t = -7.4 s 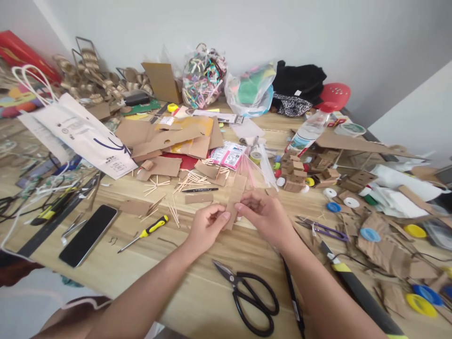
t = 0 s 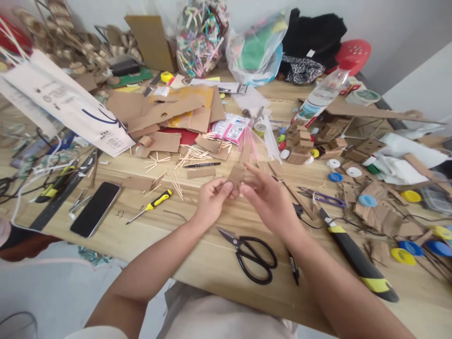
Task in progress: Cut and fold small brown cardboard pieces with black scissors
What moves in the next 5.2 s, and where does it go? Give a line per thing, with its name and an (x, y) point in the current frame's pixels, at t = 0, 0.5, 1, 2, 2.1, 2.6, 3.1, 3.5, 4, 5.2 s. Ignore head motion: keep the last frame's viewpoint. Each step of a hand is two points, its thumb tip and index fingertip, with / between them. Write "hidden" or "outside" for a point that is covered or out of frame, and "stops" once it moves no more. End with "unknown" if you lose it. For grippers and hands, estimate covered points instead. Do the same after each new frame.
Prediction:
black scissors: (249, 254) (247, 252) (283, 251) (275, 238) (276, 238) (274, 239) (285, 259) (292, 272) (286, 271) (255, 254)
brown cardboard strip: (236, 177) (228, 174) (230, 174) (239, 182) (239, 184) (237, 188) (248, 199) (259, 209) (262, 213) (243, 199)
left hand: (243, 183)/(233, 193) (232, 178)/(222, 184) (234, 178)/(229, 186) (238, 185)/(237, 193) (238, 186)/(238, 194) (234, 188)/(232, 198) (247, 199)/(241, 207) (259, 210)/(250, 216) (265, 214)/(249, 221) (243, 203)/(234, 211)
right hand: (238, 186)/(235, 176) (270, 254)/(251, 253) (337, 268)/(251, 274) (308, 247)/(238, 242) (310, 248)/(240, 242) (301, 248)/(255, 250) (308, 272)/(268, 268) (306, 273)/(276, 278) (287, 267)/(270, 279) (259, 211)/(246, 193)

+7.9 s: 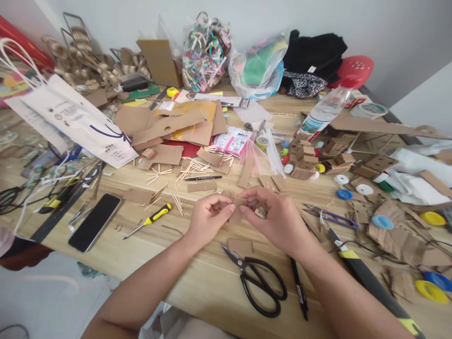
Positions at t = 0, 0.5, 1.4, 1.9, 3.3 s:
left hand: (243, 207)/(231, 208) (239, 205)/(230, 200) stops
right hand: (243, 205)/(236, 202) (243, 201)/(234, 210) (230, 201)/(232, 206) (228, 202)/(234, 205) (226, 202)/(234, 207)

